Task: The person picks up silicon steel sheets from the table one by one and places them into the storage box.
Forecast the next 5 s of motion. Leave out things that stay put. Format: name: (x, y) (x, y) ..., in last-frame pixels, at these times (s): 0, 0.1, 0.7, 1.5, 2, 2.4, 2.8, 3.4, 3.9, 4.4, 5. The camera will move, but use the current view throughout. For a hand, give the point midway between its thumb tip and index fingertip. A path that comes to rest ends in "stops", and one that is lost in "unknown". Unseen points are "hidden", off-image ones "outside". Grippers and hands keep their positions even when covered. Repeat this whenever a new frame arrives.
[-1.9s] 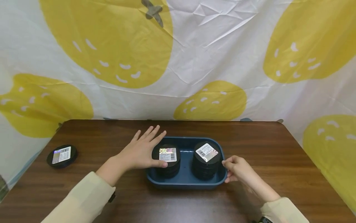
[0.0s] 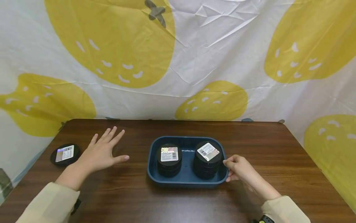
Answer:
black round steel sheet with white label: (65, 154) (65, 154) (65, 154) (65, 154) (65, 154) (67, 153) (68, 154) (70, 159) (77, 160) (93, 156) (111, 155)
left hand: (128, 141) (126, 141) (109, 143) (83, 144) (81, 146) (79, 147) (79, 148) (83, 152) (90, 153) (107, 150) (123, 149)

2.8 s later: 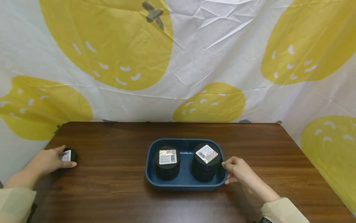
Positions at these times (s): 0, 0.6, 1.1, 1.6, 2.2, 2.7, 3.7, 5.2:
black round steel sheet with white label: (64, 158) (66, 163) (73, 164) (90, 159) (109, 159) (125, 155) (162, 153) (169, 155)
left hand: (76, 152) (80, 156) (86, 157) (104, 153) (121, 152) (136, 148) (168, 147) (174, 150)

